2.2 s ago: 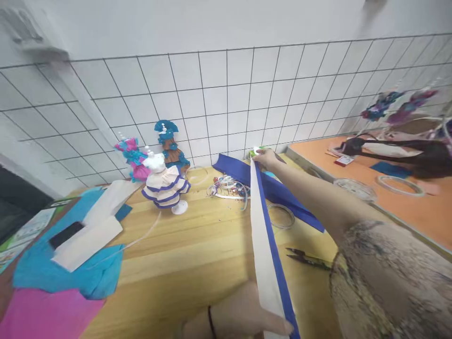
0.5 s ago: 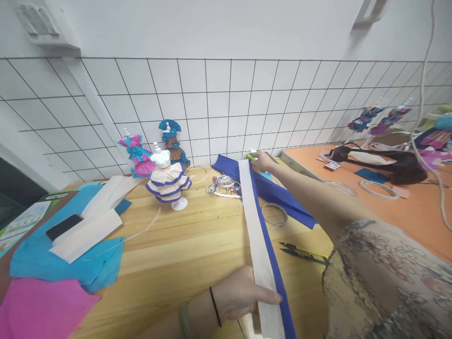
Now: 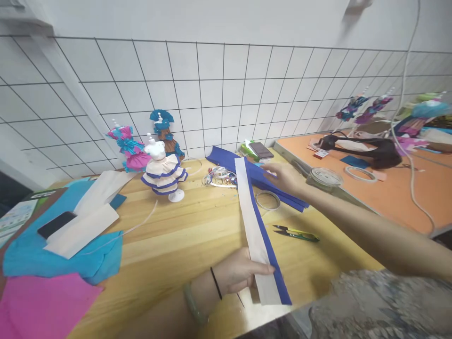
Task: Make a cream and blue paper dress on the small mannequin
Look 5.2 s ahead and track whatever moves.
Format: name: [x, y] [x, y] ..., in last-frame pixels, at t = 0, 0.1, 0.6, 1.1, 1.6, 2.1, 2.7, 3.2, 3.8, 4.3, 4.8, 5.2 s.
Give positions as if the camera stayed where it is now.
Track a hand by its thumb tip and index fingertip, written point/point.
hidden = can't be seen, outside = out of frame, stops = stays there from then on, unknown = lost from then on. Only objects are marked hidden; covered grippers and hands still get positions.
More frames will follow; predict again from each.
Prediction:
cream paper strip with blue edge: [254, 226] [254, 226] [255, 224] [255, 222] [251, 219] stops
black and yellow thread snips: [296, 234] [296, 234] [319, 250] [306, 309] [294, 296] [288, 285] [296, 269] [291, 278] [288, 282] stops
left hand: [280, 277]/[282, 263] [280, 275]/[281, 260] [280, 273]/[278, 254] [279, 263]/[274, 243] [272, 256]/[265, 234] [269, 252]/[258, 225] [274, 260]/[270, 240] [276, 263]/[268, 236] [279, 268]/[272, 242] [278, 267]/[271, 242] [278, 266]/[270, 240] [278, 266]/[269, 238]
right hand: [265, 176]/[260, 170] [278, 202]/[270, 196] [323, 255]/[312, 249] [302, 307]/[303, 325] [287, 289]/[291, 306] [284, 279]/[285, 293] [276, 268]/[283, 276] [295, 282]/[287, 293] [287, 279]/[280, 290] [287, 278]/[284, 294] [286, 276]/[285, 295] [285, 275]/[288, 296]

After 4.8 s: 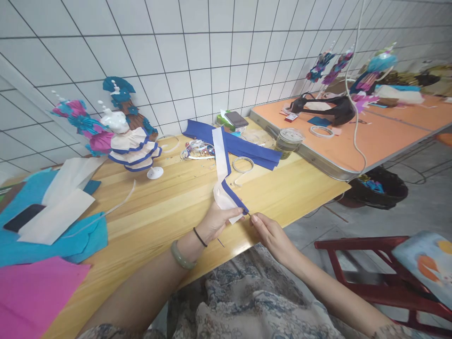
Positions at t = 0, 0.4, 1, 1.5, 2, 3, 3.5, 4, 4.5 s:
black and yellow thread snips: [252, 218] [251, 218] [252, 219] [253, 221] [253, 223] [255, 224] [256, 226] [266, 221] [262, 208]
left hand: [245, 210]/[241, 194] [246, 211]/[240, 193] [247, 213]/[243, 194] [248, 215]/[246, 197] [249, 215]/[247, 200] [246, 207]/[244, 199] [249, 211]/[249, 200] [248, 209]/[248, 200] [247, 212]/[248, 205]
right hand: [253, 217]/[253, 231] [252, 216]/[255, 231] [253, 217]/[254, 231] [252, 215]/[254, 229] [253, 214]/[253, 229] [253, 214]/[254, 231] [253, 213]/[261, 235] [266, 210]/[258, 221] [251, 212]/[252, 218]

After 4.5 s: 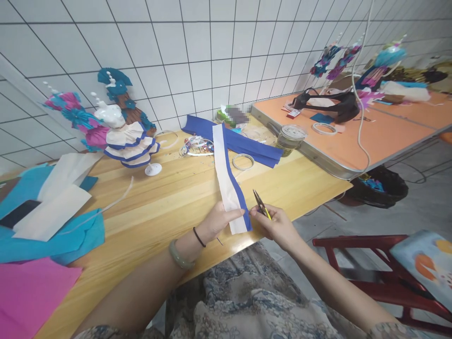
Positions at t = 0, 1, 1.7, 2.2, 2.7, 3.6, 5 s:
black and yellow thread snips: [262, 206] [260, 208] [262, 237] [265, 241] [263, 239] [259, 233] [259, 235]
right hand: [251, 211]/[252, 216] [250, 213]/[249, 217] [259, 224]/[253, 238] [259, 220]/[251, 233] [258, 218]/[250, 231] [255, 212]/[256, 243] [253, 212]/[255, 243]

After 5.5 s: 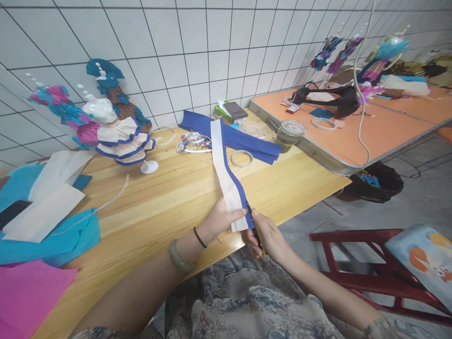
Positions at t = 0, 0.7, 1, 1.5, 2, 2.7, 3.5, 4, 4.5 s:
cream paper strip with blue edge: [225, 175] [224, 174] [223, 173] [201, 159] [171, 111] [173, 132] [211, 144] [217, 148] [232, 156]
black and yellow thread snips: [258, 234] [257, 233] [255, 230] [236, 196] [211, 119] [194, 132] [217, 115] hidden hidden
left hand: [251, 211]/[248, 202] [249, 209]/[245, 197] [246, 206]/[243, 194] [215, 175]/[210, 160] [195, 132]/[190, 115] [179, 128]/[178, 123] [227, 153]/[225, 151] [233, 153]/[233, 146] [235, 156]/[240, 141]
right hand: [252, 210]/[253, 240] [250, 208]/[252, 235] [248, 205]/[251, 229] [232, 182]/[227, 197] [198, 121]/[202, 133] [186, 142]/[192, 147] [206, 126]/[214, 123] unknown

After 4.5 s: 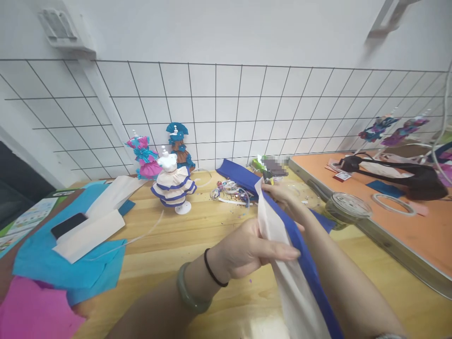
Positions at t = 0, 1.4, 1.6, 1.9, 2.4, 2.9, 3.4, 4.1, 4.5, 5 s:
cream paper strip with blue edge: [279, 231] hidden hidden [318, 274] [266, 220] [235, 204] [247, 212] [243, 223] [249, 227] [227, 206]
black and yellow thread snips: hidden [261, 219] [275, 237] [276, 218] [228, 154] [201, 174] [198, 175] [219, 186] [261, 165] [259, 214]
right hand: [254, 185]/[257, 188] [254, 230]/[267, 240] [263, 237]/[261, 244] [260, 217]/[250, 223] [219, 158]/[211, 172] [193, 175]/[196, 182] [190, 181]/[193, 183] [218, 184]/[223, 187] [253, 166]/[255, 171] [261, 207]/[252, 217]

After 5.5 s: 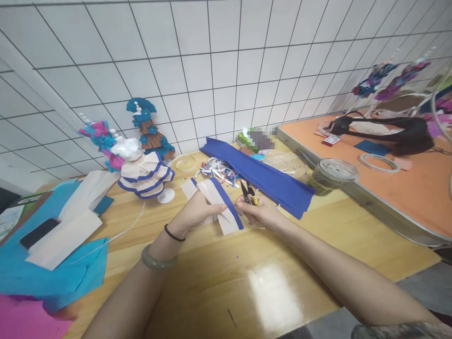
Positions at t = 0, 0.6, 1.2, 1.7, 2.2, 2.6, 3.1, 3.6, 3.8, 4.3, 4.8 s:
black and yellow thread snips: [249, 195] [244, 217] [248, 221] [249, 222] [249, 222] [249, 223] [249, 223] [249, 225] [250, 225] [249, 224] [247, 222]
left hand: [230, 205]/[226, 180] [221, 194]/[219, 180] [226, 200]/[224, 187] [230, 201]/[226, 188] [231, 200]/[227, 188] [231, 202]/[228, 188] [231, 201]/[228, 188] [232, 202]/[229, 188] [233, 202]/[230, 189] [230, 195]/[229, 192] [227, 194]/[228, 191]
right hand: [236, 202]/[240, 208] [238, 205]/[243, 223] [238, 204]/[244, 226] [238, 203]/[242, 223] [239, 203]/[246, 227] [238, 203]/[244, 225] [239, 203]/[246, 225] [239, 204]/[245, 224] [238, 204]/[245, 224] [239, 204]/[244, 224] [240, 204]/[246, 227]

